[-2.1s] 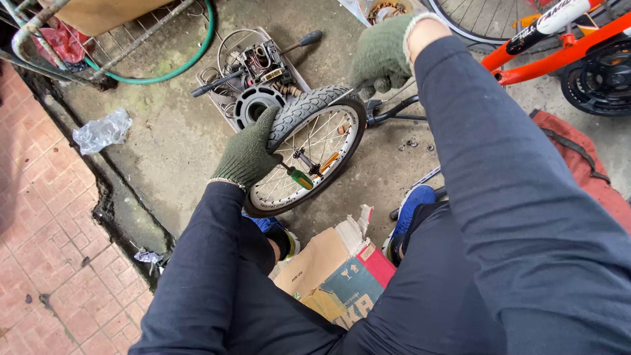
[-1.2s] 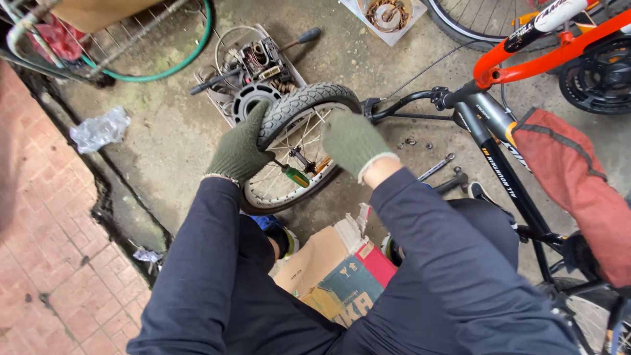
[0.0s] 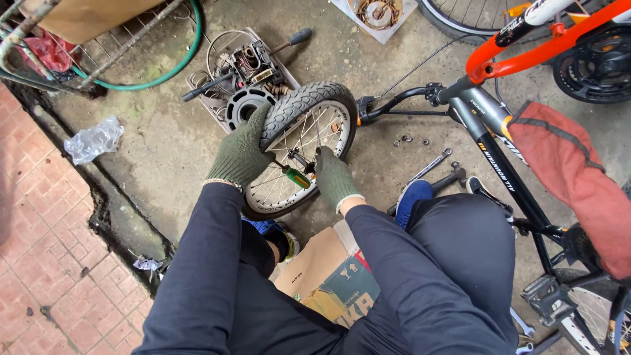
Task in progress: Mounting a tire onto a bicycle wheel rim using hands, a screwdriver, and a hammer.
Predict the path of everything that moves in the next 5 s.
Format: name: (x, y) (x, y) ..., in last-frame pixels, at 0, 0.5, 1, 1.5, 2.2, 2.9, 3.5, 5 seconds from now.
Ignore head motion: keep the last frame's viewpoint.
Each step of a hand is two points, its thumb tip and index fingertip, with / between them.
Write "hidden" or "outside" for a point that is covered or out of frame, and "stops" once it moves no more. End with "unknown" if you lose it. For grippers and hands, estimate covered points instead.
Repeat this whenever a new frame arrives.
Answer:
green and yellow screwdriver: (292, 174) (291, 180) (288, 176) (302, 192) (323, 215) stops
dark-handled screwdriver: (318, 147) (319, 146) (311, 148) (302, 150) (348, 146) (357, 100) (352, 94) (364, 97)
left hand: (272, 156)/(267, 105) (304, 115)/(276, 117) (292, 117)/(294, 93) (283, 121)/(284, 89) (275, 120)/(279, 88) (276, 127)/(276, 96) (281, 120)/(284, 93) (278, 126)/(281, 96)
right hand: (319, 162)/(319, 154) (317, 158)/(319, 153) (306, 158)/(311, 158) (299, 165)/(305, 162) (345, 160)/(355, 146) (359, 98)/(366, 103) (363, 93)/(363, 85) (367, 102)/(367, 94)

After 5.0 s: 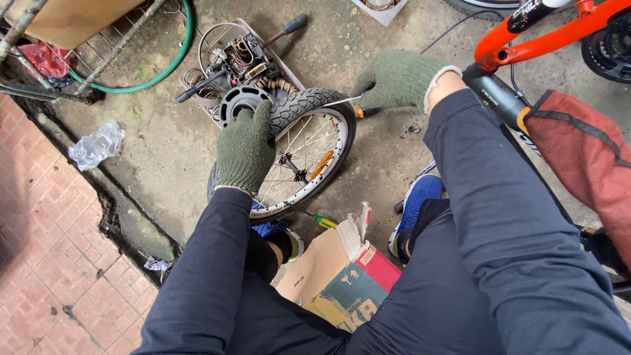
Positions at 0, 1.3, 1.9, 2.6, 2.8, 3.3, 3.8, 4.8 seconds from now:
small bicycle wheel with tire: (285, 156) (291, 154) (290, 160) (286, 163) (278, 163) (277, 165) (281, 165) (279, 171)
dark-handled screwdriver: (356, 99) (325, 150) (314, 165) (313, 169) (297, 208) (353, 146) (371, 130) (373, 136)
left hand: (265, 135)/(265, 103) (305, 144)/(289, 103) (303, 113)/(310, 106) (285, 118)/(300, 105) (271, 114)/(284, 102) (288, 113)/(280, 104) (286, 119)/(288, 104) (287, 145)/(286, 124)
right hand: (359, 105)/(360, 95) (315, 167)/(323, 158) (303, 182)/(308, 180) (302, 188)/(311, 178) (294, 224)/(302, 216) (361, 150)/(360, 152) (378, 132)/(375, 126) (380, 138)/(378, 126)

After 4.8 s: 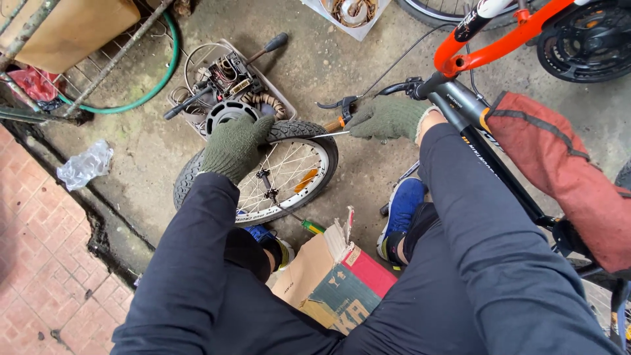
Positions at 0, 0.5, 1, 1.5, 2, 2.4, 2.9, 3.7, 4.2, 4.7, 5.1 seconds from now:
small bicycle wheel with tire: (260, 173) (262, 174) (266, 176) (258, 171) (257, 168) (268, 166) (265, 170) (288, 154) (285, 153) (286, 152) (279, 152)
dark-handled screwdriver: (346, 133) (350, 136) (351, 144) (320, 160) (313, 158) (309, 168) (306, 173) (293, 167) (288, 165) (307, 181) (327, 158)
left hand: (267, 146)/(265, 127) (269, 148)/(276, 117) (273, 156)/(278, 135) (270, 143)/(270, 125) (275, 135)/(265, 124) (277, 141)/(279, 123) (306, 121)/(287, 118) (266, 134)/(257, 117) (276, 134)/(270, 104) (273, 138)/(275, 101) (266, 131)/(257, 101)
right hand: (351, 134)/(351, 125) (353, 141)/(354, 136) (359, 146)/(354, 142) (317, 169)/(323, 166) (306, 163)/(314, 171) (290, 186)/(296, 184) (299, 199)/(302, 180) (289, 193)/(291, 179) (289, 202)/(297, 170) (322, 202)/(327, 194) (332, 167)/(335, 153)

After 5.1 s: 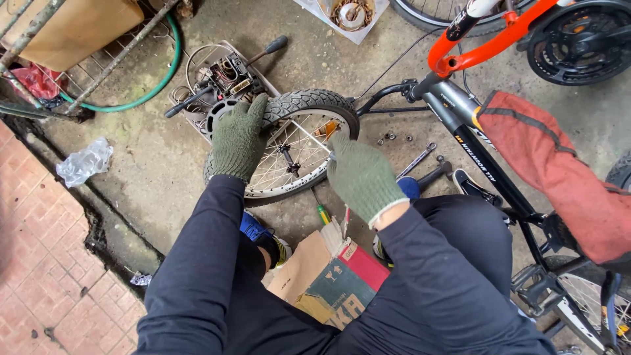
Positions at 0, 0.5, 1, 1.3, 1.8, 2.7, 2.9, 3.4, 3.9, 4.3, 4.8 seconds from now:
small bicycle wheel with tire: (283, 148) (284, 148) (284, 149) (284, 149) (285, 151) (276, 151) (275, 155) (272, 155) stops
dark-handled screwdriver: (329, 152) (339, 121) (348, 104) (347, 100) (343, 105) (304, 138) (305, 154) (297, 167) (303, 205) (344, 147) (337, 141)
left hand: (271, 127)/(264, 98) (272, 127)/(265, 100) (269, 128)/(270, 100) (267, 131)/(269, 100) (266, 138)/(267, 108) (267, 133)/(257, 104) (277, 132)/(259, 111) (279, 128)/(273, 110) (272, 128)/(265, 104) stops
right hand: (334, 160)/(338, 147) (343, 121)/(346, 117) (360, 103)/(356, 98) (358, 102)/(357, 94) (354, 109)/(351, 101) (300, 160)/(310, 148) (298, 176)/(308, 162) (296, 191)/(302, 187) (309, 202)/(317, 193) (351, 156)/(357, 151) (340, 144)/(343, 141)

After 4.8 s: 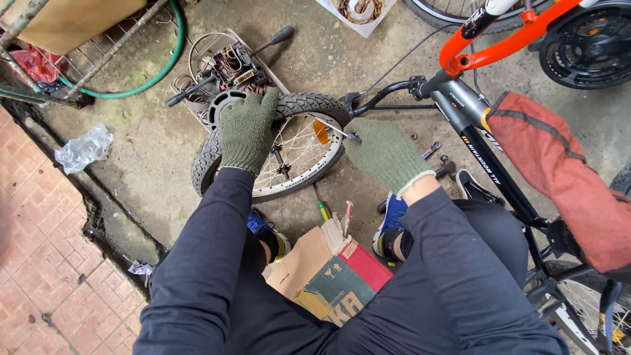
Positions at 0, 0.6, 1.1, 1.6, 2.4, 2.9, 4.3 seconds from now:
small bicycle wheel with tire: (275, 148) (276, 148) (276, 148) (278, 150) (277, 144) (273, 150) (265, 156)
dark-handled screwdriver: (346, 135) (349, 125) (355, 123) (355, 115) (322, 136) (314, 156) (357, 155)
left hand: (277, 118)/(274, 90) (280, 120)/(274, 96) (281, 119)/(273, 97) (282, 127)/(280, 98) (280, 114)/(275, 96) (295, 131)/(295, 98) (276, 120)/(269, 103)
right hand: (350, 139)/(352, 136) (347, 125)/(353, 125) (359, 124)/(359, 121) (364, 116)/(358, 112) (317, 153)/(322, 140) (312, 181)/(315, 159) (363, 157)/(363, 156)

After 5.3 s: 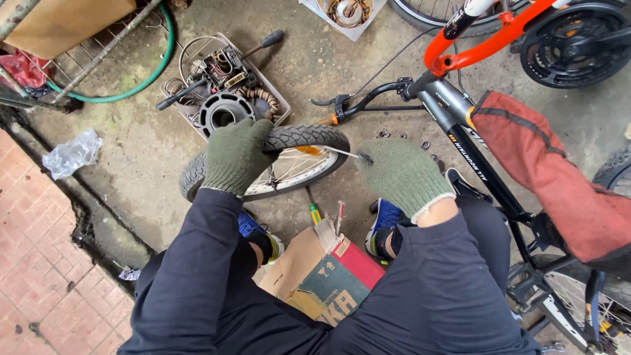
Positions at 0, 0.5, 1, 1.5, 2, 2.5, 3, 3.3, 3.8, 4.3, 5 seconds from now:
dark-handled screwdriver: (357, 157) (352, 139) (361, 120) (317, 136) (312, 137) (312, 153) (309, 162) (315, 163) (352, 153) (352, 135) (347, 131)
left hand: (274, 150)/(265, 133) (260, 143)/(247, 123) (256, 153)/(244, 127) (260, 142)/(244, 121) (262, 138)/(246, 121) (270, 134)/(255, 110) (283, 114)/(280, 100) (281, 120)/(278, 106) (271, 123)/(263, 102) (269, 131)/(260, 113) (270, 140)/(267, 119)
right hand: (362, 158)/(374, 148) (348, 141)/(363, 145) (370, 121)/(361, 114) (327, 159)/(329, 157) (314, 163)/(322, 148) (303, 175)/(312, 164) (299, 193)/(311, 185) (312, 179)/(317, 171) (354, 163)/(356, 153) (356, 139)/(360, 135) (348, 133)/(346, 127)

